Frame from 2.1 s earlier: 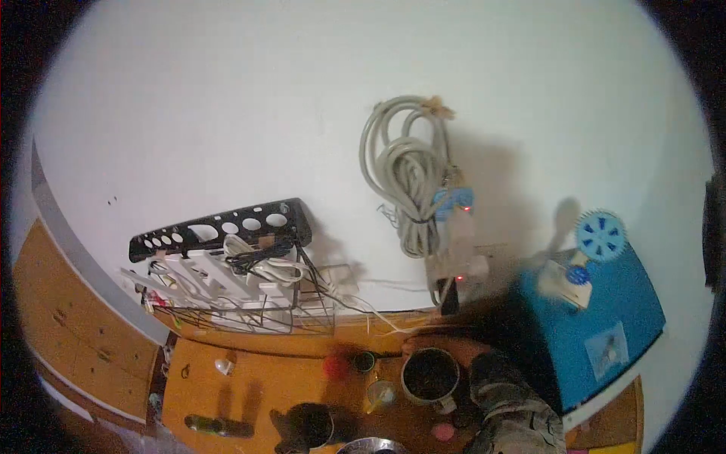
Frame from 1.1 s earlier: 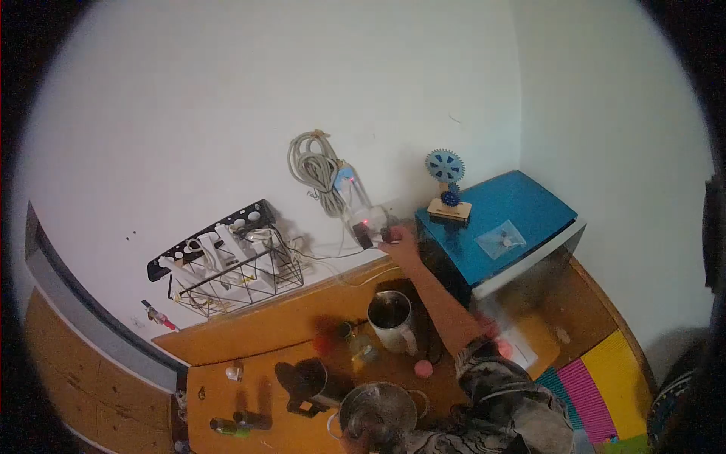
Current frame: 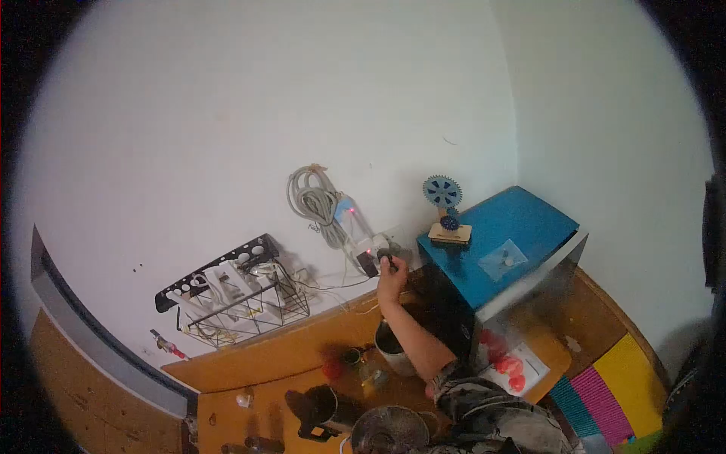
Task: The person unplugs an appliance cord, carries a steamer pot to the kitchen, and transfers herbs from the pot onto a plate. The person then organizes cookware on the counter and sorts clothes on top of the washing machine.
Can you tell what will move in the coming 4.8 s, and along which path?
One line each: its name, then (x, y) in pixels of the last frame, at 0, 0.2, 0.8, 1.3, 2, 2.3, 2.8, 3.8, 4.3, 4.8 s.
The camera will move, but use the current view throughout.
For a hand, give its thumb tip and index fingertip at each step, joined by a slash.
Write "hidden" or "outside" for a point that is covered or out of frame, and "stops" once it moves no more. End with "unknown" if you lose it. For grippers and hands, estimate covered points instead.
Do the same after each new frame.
black power plug with cord: (391, 262) (390, 262) (381, 253) stops
perforated steel steamer pot: (389, 434) (389, 434) (389, 434) (389, 434) (389, 434) (389, 434) (389, 434) (389, 434) (392, 440) outside
small round steel lid: hidden hidden hidden (379, 448) (403, 442) (391, 445) (396, 444) (383, 447) (360, 449) outside
left hand: (377, 434)/(368, 432) (377, 432)/(369, 430) (379, 433)/(370, 430) (372, 449)/(362, 445) (400, 447)/(393, 440) (386, 450)/(376, 441) (400, 444)/(390, 437) (378, 452)/(372, 451) (357, 448)/(354, 440) outside
right hand: (384, 258)/(391, 258) (384, 257)/(392, 257) (381, 254)/(383, 260) (378, 258)/(389, 261) (480, 364)/(480, 363) (482, 362)/(483, 360) (482, 358)/(484, 354) (443, 399)/(445, 391) (426, 426)/(433, 417) outside

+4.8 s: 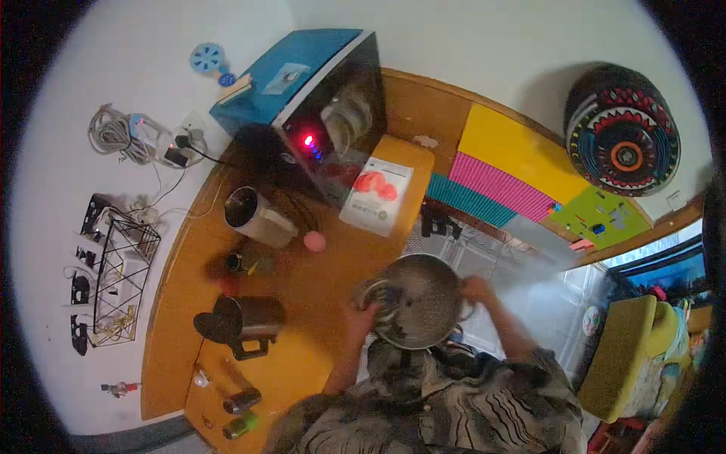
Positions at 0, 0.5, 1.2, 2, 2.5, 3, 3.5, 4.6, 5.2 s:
perforated steel steamer pot: (415, 301) (583, 341) (652, 299) (659, 229) (671, 226) (673, 212) (681, 193) (679, 140) (668, 120)
small round steel lid: (378, 299) (614, 310) (668, 267) (661, 197) (669, 164) (672, 154) (676, 152) (673, 144) (672, 139)
green herb sprigs: hidden (582, 332) (663, 281) (660, 213) (673, 211) (674, 199) (680, 181) (677, 133) (667, 117)
left hand: (378, 303)/(371, 289) (610, 305)/(606, 299) (664, 262)/(662, 262) (659, 200)/(658, 197) (666, 166)/(665, 163) (670, 156)/(668, 153) (673, 153)/(673, 151) (672, 143)/(671, 141) (671, 138)/(671, 137)
right hand: (454, 292)/(462, 297) (589, 368)/(584, 370) (645, 322)/(643, 321) (657, 249)/(654, 249) (666, 236)/(664, 236) (671, 218)/(668, 220) (679, 202)/(678, 202) (680, 152)/(680, 152) (671, 129)/(670, 129)

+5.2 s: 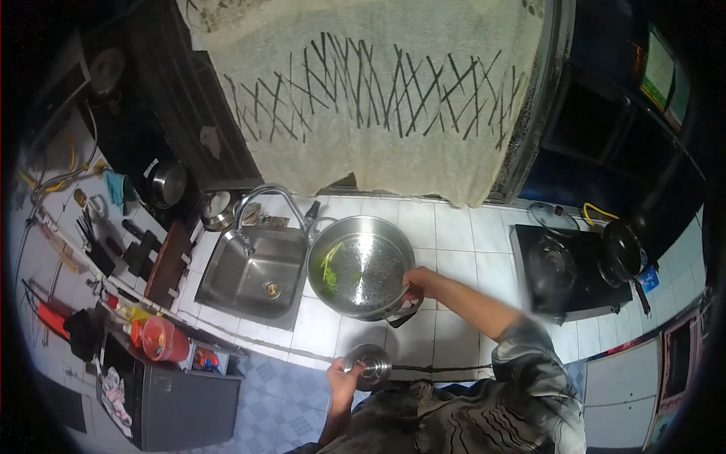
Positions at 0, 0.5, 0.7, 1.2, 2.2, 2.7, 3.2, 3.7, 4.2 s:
small round steel lid: (368, 367) (375, 364) (409, 355) (559, 387) hidden hidden hidden hidden hidden
left hand: (362, 364)/(357, 362) (369, 362)/(365, 358) (401, 351)/(398, 346) (539, 384)/(546, 370) unknown
right hand: (404, 282)/(401, 286) (412, 269)/(418, 269) (429, 328)/(435, 310) (538, 402)/(575, 391) unknown

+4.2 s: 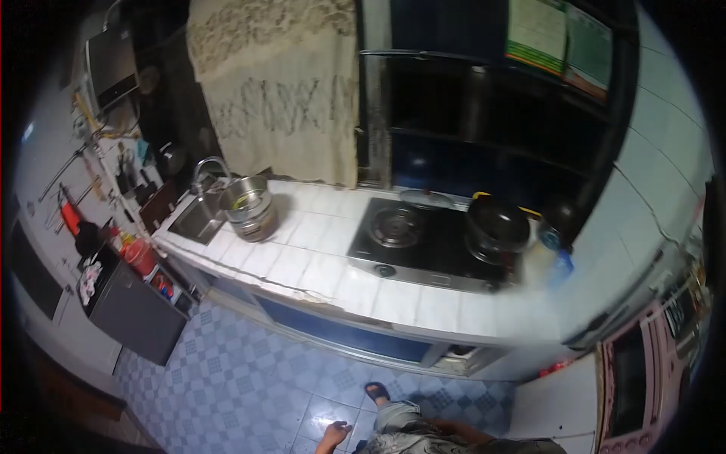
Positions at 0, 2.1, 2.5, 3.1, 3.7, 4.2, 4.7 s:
small round steel lid: hidden hidden (636, 382) (478, 386) (433, 376) (405, 368) (380, 337)
steel canister with handle: hidden hidden (614, 395) (451, 398) (422, 376) (397, 365) (372, 325)
blue sliding cabinet door: (343, 333) (343, 333) (343, 333) (360, 335) (330, 323) (300, 318) (288, 317)

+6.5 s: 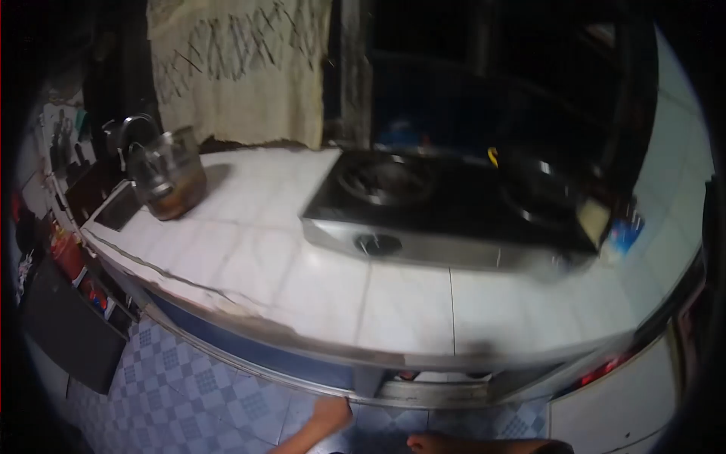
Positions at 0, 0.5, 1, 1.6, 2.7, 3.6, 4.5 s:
left hand: (345, 409)/(341, 407) outside (77, 344)/(78, 351) (72, 278)/(73, 284) (89, 236)/(91, 239) (95, 226)/(97, 228) (91, 228)/(92, 231)
right hand: (411, 449)/(408, 444) outside (118, 278)/(126, 277) (166, 165)/(167, 163) (163, 166)/(164, 162) (146, 180)/(150, 177) (156, 175)/(161, 172)

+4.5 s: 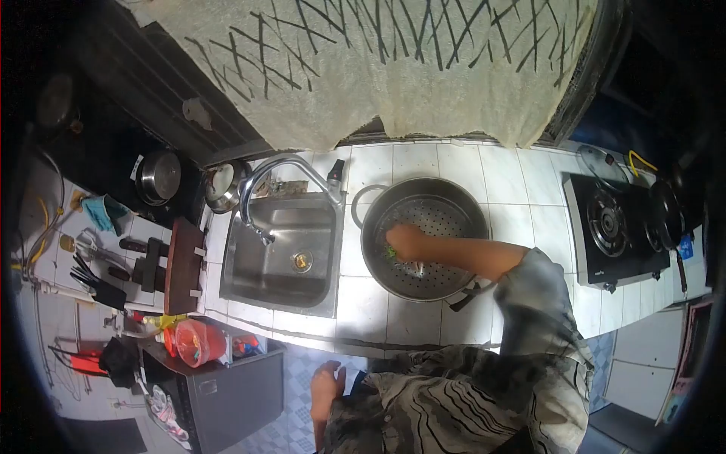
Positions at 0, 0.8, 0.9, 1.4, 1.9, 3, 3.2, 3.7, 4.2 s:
green herb sprigs: (391, 250) (320, 278) (292, 306) (253, 308) (224, 200) (231, 215) (244, 252) (357, 349) (478, 388)
large domed steel and glass pot lid: (226, 185) (226, 185) (226, 185) (222, 186) (203, 171) (191, 171) (178, 186) (226, 254) (434, 250)
white plate with brown rim: hidden hidden hidden hidden (208, 186) (219, 209) (230, 247) (344, 349) (480, 395)
left hand: (342, 369)/(338, 366) (213, 240)/(214, 239) (212, 213)/(212, 211) (212, 172)/(213, 173) (185, 158)/(186, 161) (170, 161)/(174, 162) (155, 173)/(160, 170) (167, 222)/(174, 200) (432, 225)/(436, 210)
right hand: (399, 255)/(399, 245) (325, 282)/(327, 269) (295, 312)/(296, 301) (254, 310)/(252, 304) (224, 200)/(224, 200) (239, 224)/(245, 223) (257, 264)/(261, 265) (384, 369)/(384, 365) (495, 416)/(492, 409)

